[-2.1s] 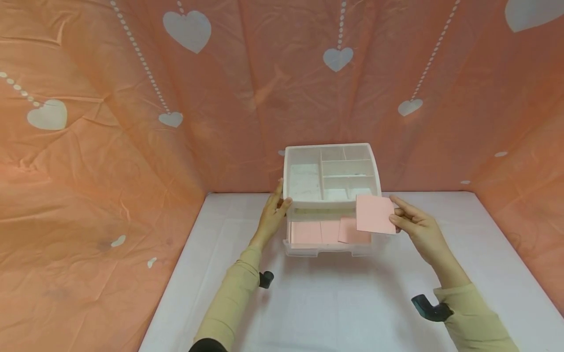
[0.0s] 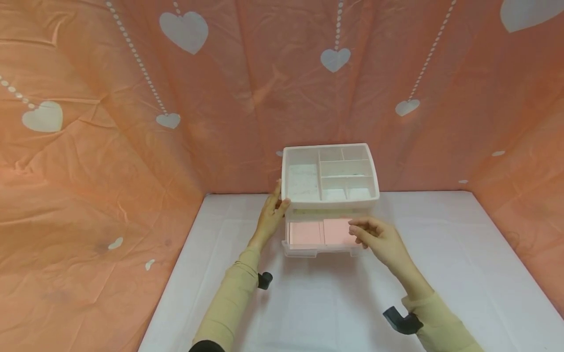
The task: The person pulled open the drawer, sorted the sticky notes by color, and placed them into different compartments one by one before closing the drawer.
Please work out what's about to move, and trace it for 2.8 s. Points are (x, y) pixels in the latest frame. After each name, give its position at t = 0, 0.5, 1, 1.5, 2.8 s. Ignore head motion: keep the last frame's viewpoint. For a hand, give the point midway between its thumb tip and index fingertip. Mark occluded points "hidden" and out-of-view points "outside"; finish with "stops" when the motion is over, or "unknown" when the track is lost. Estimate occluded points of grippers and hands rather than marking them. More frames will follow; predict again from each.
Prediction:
clear plastic drawer: (328, 235) (328, 235) (328, 235) (328, 235) (329, 215)
right hand: (347, 227) (336, 248) (330, 261) (332, 253) (329, 222)

